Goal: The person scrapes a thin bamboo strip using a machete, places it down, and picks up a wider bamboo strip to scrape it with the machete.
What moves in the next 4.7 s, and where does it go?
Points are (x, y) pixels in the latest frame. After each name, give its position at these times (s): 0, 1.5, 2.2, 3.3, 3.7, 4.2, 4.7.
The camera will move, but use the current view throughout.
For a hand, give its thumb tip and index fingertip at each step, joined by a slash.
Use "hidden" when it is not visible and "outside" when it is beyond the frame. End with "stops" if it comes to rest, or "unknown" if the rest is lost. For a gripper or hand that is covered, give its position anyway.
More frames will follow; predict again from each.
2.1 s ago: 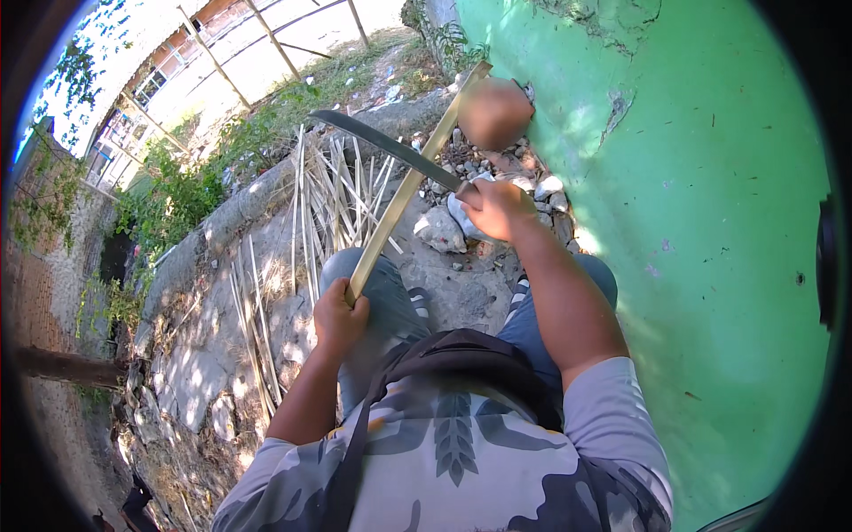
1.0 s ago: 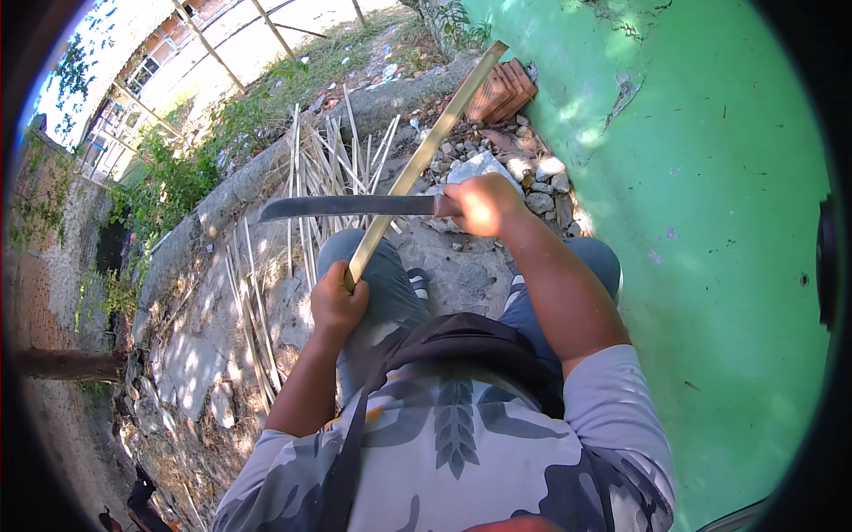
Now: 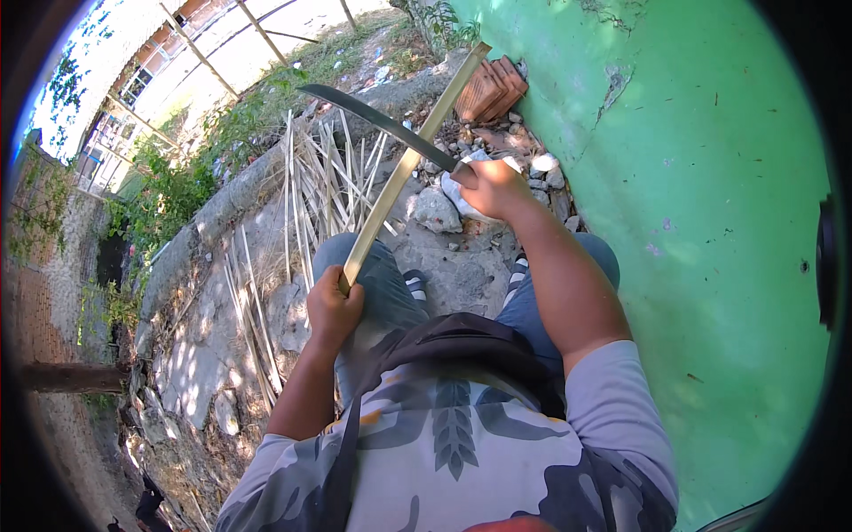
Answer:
machete with dark blade: (397, 130) (369, 203) (369, 212) (376, 180) (363, 234) (370, 214) (366, 177)
right hand: (459, 188)/(463, 177) (451, 219)/(451, 207) (448, 221)/(450, 211) (453, 210)/(454, 202) (446, 234)/(440, 227) (451, 226)/(448, 214) (452, 212)/(449, 203)

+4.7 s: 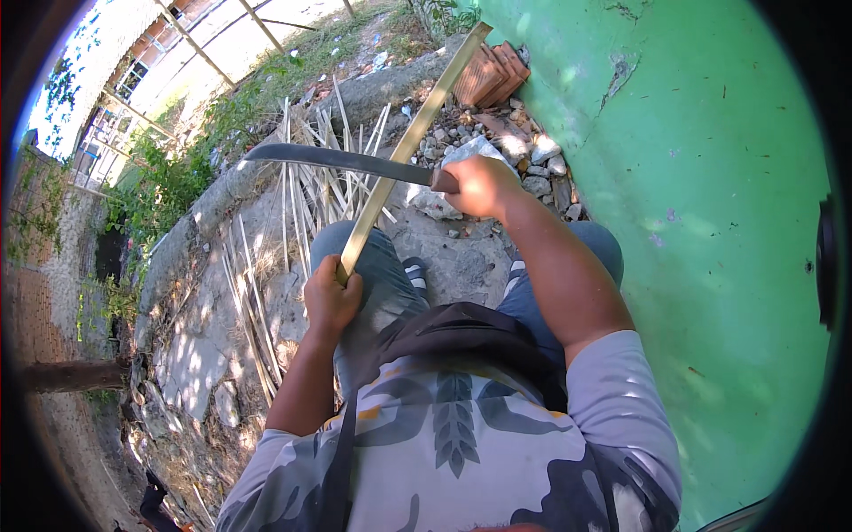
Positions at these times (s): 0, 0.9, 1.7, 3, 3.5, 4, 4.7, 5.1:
machete with dark blade: (363, 164) (361, 214) (358, 206) (360, 188) (360, 195) (359, 199) (361, 222) (361, 206)
right hand: (452, 198)/(448, 189) (444, 212)/(448, 204) (445, 210)/(449, 203) (444, 209)/(450, 199) (449, 208)/(452, 197) (440, 212)/(446, 196) (440, 219)/(444, 206) (443, 220)/(441, 209)

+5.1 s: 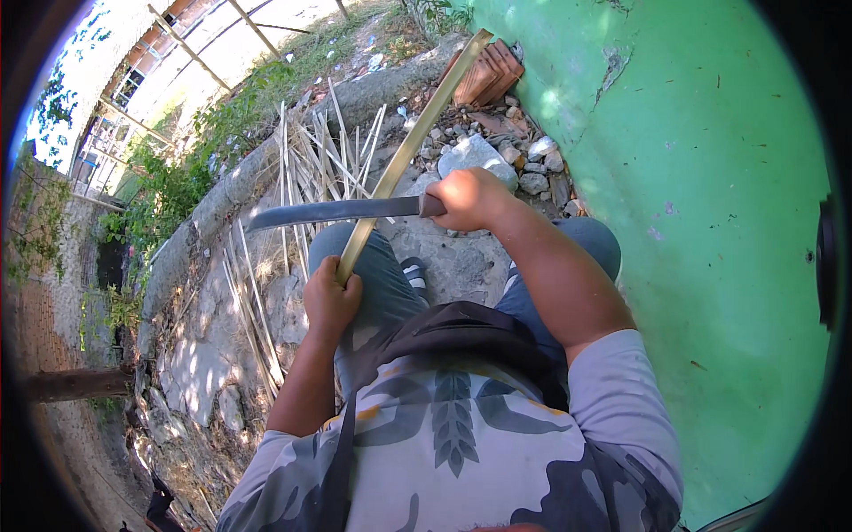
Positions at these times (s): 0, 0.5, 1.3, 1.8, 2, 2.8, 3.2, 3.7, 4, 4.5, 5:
machete with dark blade: (359, 207) (373, 175) (375, 169) (371, 165) (361, 218) (357, 214) (365, 184) (360, 212) (357, 202) (374, 178) (365, 173)
right hand: (442, 220)/(440, 209) (451, 195)/(459, 188) (449, 204)/(454, 191) (444, 200)/(452, 189) (437, 226)/(442, 211) (444, 222)/(440, 211) (442, 210)/(448, 197) (444, 222)/(443, 209) (440, 218)/(439, 206) (457, 199)/(457, 187) (443, 197)/(450, 187)

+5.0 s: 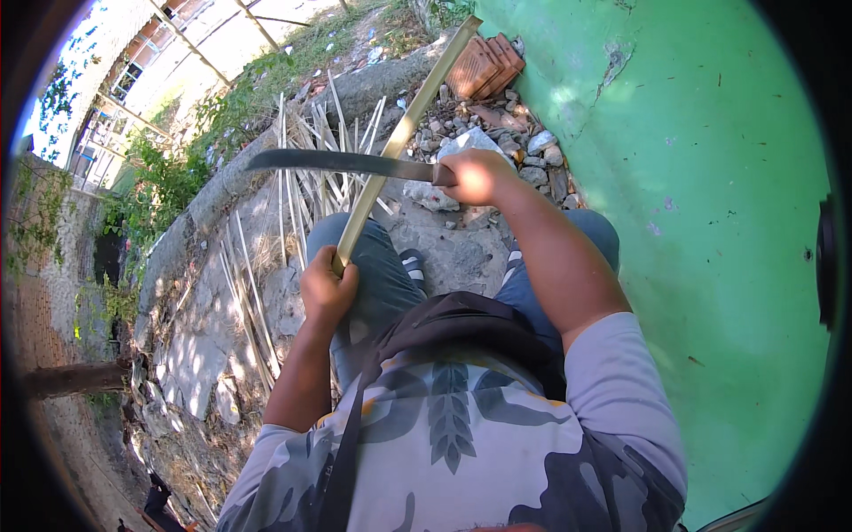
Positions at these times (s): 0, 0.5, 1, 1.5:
machete with dark blade: (363, 164) (357, 215) (349, 203) (375, 162)
right hand: (442, 188)/(448, 178) (440, 211)/(439, 197) (431, 214)/(432, 201) (445, 198)/(446, 186)

